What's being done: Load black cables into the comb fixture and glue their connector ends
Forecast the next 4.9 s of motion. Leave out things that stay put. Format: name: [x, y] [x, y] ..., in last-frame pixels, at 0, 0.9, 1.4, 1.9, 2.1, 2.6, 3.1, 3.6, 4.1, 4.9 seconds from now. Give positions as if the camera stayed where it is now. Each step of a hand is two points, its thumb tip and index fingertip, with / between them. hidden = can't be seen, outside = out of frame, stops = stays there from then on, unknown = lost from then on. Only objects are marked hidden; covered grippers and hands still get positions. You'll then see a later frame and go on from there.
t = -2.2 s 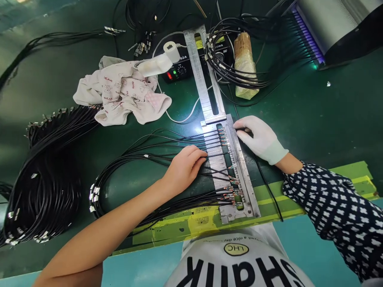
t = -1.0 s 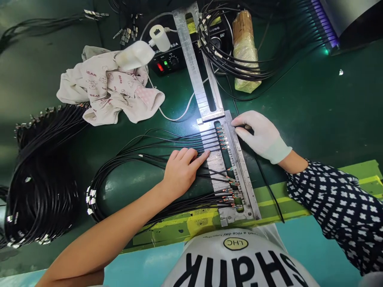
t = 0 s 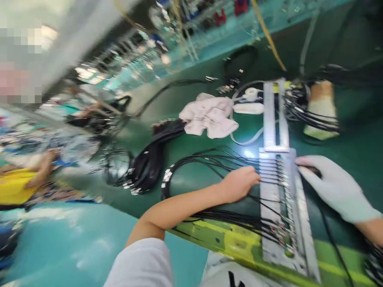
looped bunch of black cables with white tags: [206, 159] [222, 157] [218, 160] [222, 159] [222, 159] [225, 158] [226, 158] [222, 160] [219, 162] [224, 160]
left hand: [261, 185]/[260, 184] [260, 181]/[272, 181] [264, 199]/[267, 192] [259, 184]/[262, 185] [257, 185]/[266, 183] [256, 181]/[271, 181] [257, 184]/[271, 183] [259, 186]/[272, 185] [267, 199]/[272, 194] [254, 191]/[272, 189]
right hand: [302, 171]/[298, 166] [305, 165]/[299, 162] [306, 170]/[299, 166] [307, 170]/[300, 167] [308, 169]/[300, 167] [306, 169]/[300, 166] [307, 168]/[300, 166] [307, 167]/[300, 165] [309, 175]/[301, 171] [309, 173]/[301, 170]

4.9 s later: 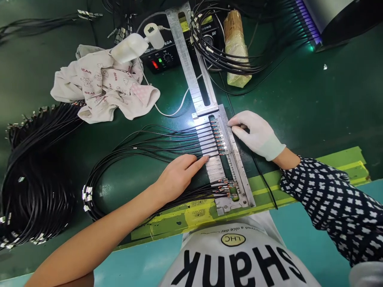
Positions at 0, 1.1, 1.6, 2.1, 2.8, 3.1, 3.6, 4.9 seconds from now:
metal comb fixture: [221, 150] [221, 150] [223, 145] [218, 137] [216, 138] [216, 138] [215, 137] [213, 134]
looped bunch of black cables with white tags: [136, 150] [129, 157] [125, 156] [122, 139] [118, 138] [122, 137] [128, 133] [138, 129]
left hand: [192, 167]/[208, 158] [214, 161]/[221, 152] [170, 211]/[167, 195] [135, 191]/[131, 184] [157, 178]/[153, 177] [157, 175]/[157, 173] [198, 159]/[203, 155] [193, 152]/[205, 146]
right hand: [235, 127]/[228, 127] [226, 139]/[224, 128] [224, 125]/[222, 116] [221, 125]/[221, 113] [225, 131]/[221, 124] [226, 131]/[220, 124] [226, 130]/[220, 124] [226, 127]/[222, 127]

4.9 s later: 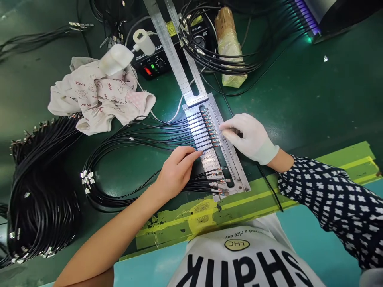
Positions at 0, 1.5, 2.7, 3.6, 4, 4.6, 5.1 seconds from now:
looped bunch of black cables with white tags: [133, 140] [97, 162] [111, 160] [104, 159] [106, 157] [111, 155] [110, 155]
left hand: [192, 159]/[203, 151] [216, 192]/[216, 194] [208, 188]/[222, 183] [211, 187]/[217, 182] [211, 186]/[213, 175] [215, 182]/[214, 178] [209, 175]/[213, 177]
right hand: [224, 131]/[220, 131] [221, 189]/[222, 191] [222, 178]/[230, 192] [224, 180]/[226, 190] [222, 177]/[225, 187] [219, 178]/[223, 185] [218, 171]/[223, 183]

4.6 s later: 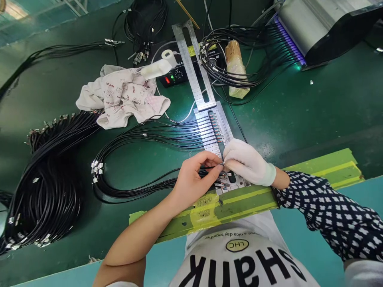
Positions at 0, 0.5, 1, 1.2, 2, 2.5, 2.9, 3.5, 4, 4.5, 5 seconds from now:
looped bunch of black cables with white tags: [144, 136] [144, 136] [144, 134] [143, 132] [156, 124] [155, 128] [156, 129] [158, 127] [154, 130] [154, 131] [149, 132]
left hand: [222, 167]/[221, 165] [217, 161]/[220, 163] [216, 163]/[220, 157] [205, 154]/[209, 153] [206, 149]/[212, 145] [206, 158]/[208, 152] [204, 158]/[206, 159] [205, 153]/[214, 148] [203, 160]/[213, 151] [205, 154]/[208, 153] [204, 165]/[208, 162]
right hand: [226, 162]/[229, 170] [225, 158]/[228, 169] [226, 154]/[228, 166] [228, 140]/[228, 147] [230, 123]/[229, 127] [231, 123]/[230, 128] [232, 124]/[230, 129] [231, 124]/[230, 129] [232, 125]/[230, 129] [233, 124]/[230, 129] [226, 150]/[226, 156]

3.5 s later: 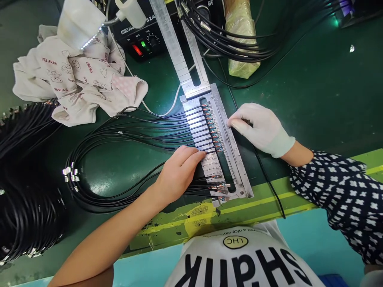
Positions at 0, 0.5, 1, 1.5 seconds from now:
looped bunch of black cables with white tags: [122, 134] [118, 139] [118, 140] [94, 155]
left hand: [197, 161]/[209, 155] [195, 170]/[208, 159] [198, 162]/[202, 160] [194, 187]/[198, 188]
right hand: [232, 121]/[230, 128] [233, 122]/[230, 127] [234, 123]/[230, 127] [225, 175]/[225, 179]

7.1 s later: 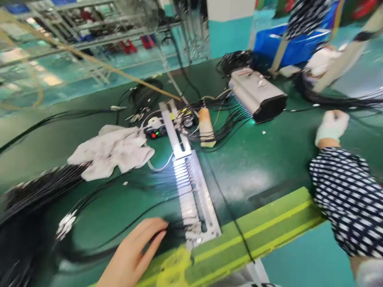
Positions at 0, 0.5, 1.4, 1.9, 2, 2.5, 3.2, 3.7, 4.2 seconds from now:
looped bunch of black cables with white tags: [123, 187] [108, 201] [125, 185] [130, 183] [131, 183] [133, 184] stops
left hand: [161, 241]/[169, 232] [170, 231]/[173, 230] [177, 192]/[178, 194] [173, 198]/[182, 191] [172, 200]/[181, 191] [187, 191]/[194, 186] [177, 214]/[182, 211] [176, 204]/[185, 198] [176, 205]/[184, 198]

